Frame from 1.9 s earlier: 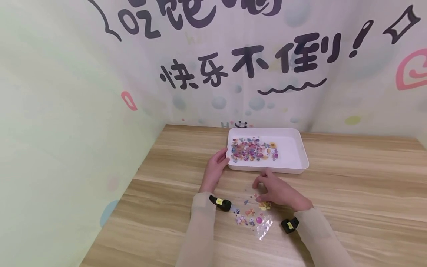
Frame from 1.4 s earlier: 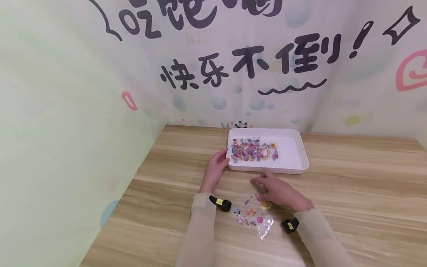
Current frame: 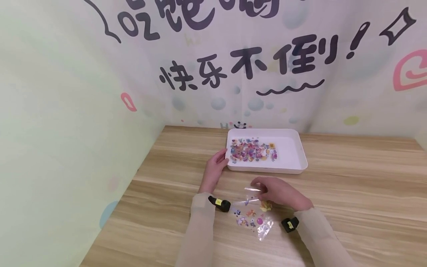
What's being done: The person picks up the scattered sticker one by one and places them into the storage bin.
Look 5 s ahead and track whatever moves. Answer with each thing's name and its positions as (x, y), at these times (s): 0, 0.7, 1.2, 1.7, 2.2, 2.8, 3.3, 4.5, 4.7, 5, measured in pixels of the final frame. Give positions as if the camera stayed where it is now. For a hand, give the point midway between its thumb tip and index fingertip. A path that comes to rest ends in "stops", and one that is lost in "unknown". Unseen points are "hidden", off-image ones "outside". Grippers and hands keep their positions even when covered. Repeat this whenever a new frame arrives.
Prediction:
clear sticker sheet with pony stickers: (253, 213) (256, 217) (257, 215) (257, 208) (258, 208) (257, 201) (255, 191) (250, 164) (251, 159) (253, 155)
right hand: (254, 191) (257, 191) (259, 190) (264, 187) (265, 186) (267, 180) (268, 175) (272, 164) (273, 162) (275, 159)

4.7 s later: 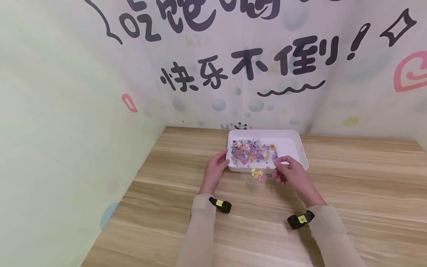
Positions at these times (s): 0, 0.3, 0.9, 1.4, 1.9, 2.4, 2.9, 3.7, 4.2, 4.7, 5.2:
clear sticker sheet with pony stickers: (252, 159) (254, 156) (255, 152) (260, 143) (258, 143) (258, 142) (254, 143) (249, 145) (248, 148) (245, 150) (245, 152)
right hand: (274, 163) (276, 159) (275, 158) (272, 152) (269, 153) (268, 151) (264, 150) (257, 152) (255, 154) stops

